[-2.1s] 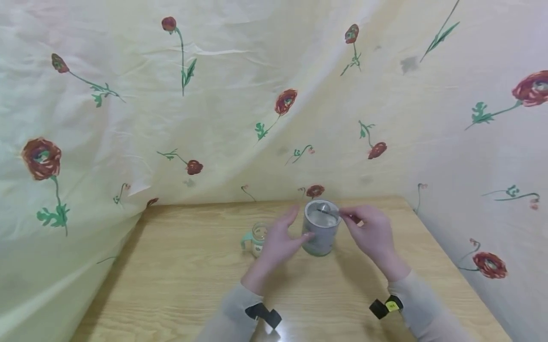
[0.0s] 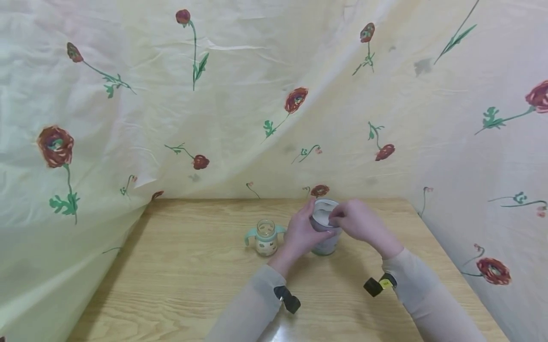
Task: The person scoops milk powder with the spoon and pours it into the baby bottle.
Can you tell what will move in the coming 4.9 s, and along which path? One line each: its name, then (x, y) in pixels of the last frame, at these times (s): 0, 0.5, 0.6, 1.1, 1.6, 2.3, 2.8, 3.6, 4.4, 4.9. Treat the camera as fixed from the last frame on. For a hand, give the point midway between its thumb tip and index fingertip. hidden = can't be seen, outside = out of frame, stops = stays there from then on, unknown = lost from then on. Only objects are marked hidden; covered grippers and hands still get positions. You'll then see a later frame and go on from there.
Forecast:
small metal measuring spoon: (329, 223) (330, 221) (330, 221) (340, 220) (341, 218) stops
right hand: (339, 222) (343, 216) (345, 215) (359, 216) (363, 221) stops

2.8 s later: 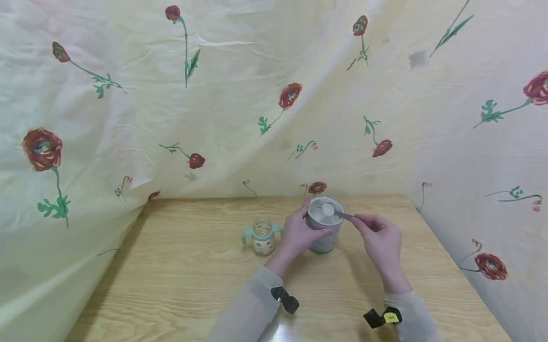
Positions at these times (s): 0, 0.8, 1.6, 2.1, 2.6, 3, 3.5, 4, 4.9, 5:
small metal measuring spoon: (341, 214) (340, 212) (340, 214) (339, 213) (338, 212) (339, 212) (336, 210) (333, 208) (322, 212) (320, 212)
left hand: (330, 213) (330, 213) (330, 213) (330, 212) (330, 212) (327, 211) (316, 210) (299, 209) (273, 216) (271, 217)
right hand: (364, 218) (364, 217) (362, 216) (360, 216) (361, 216) (361, 216) (359, 216) (356, 214) (347, 217) (345, 217)

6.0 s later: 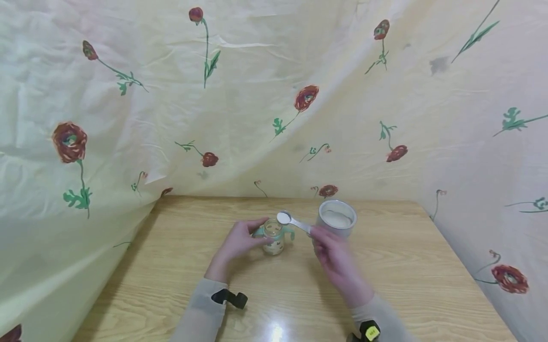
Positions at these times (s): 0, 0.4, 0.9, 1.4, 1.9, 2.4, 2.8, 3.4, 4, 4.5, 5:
small metal measuring spoon: (297, 223) (291, 225) (289, 229) (288, 232) (287, 233) (287, 232) (288, 232) (288, 232) (292, 225) (297, 221) (303, 217)
right hand: (321, 230) (312, 228) (308, 233) (304, 238) (303, 241) (303, 238) (304, 237) (305, 237) (313, 231) (319, 227) (328, 223)

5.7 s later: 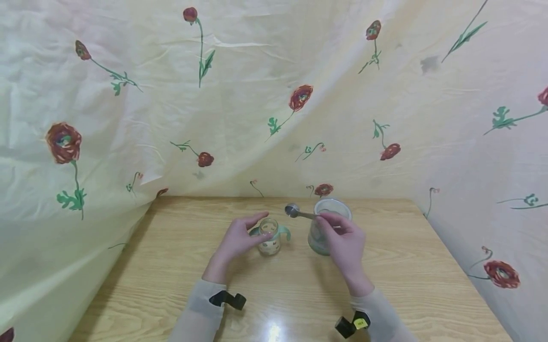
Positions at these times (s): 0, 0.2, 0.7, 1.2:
small metal measuring spoon: (305, 215) (308, 214) (335, 212) (340, 221)
right hand: (328, 217) (331, 216) (357, 213) (354, 216)

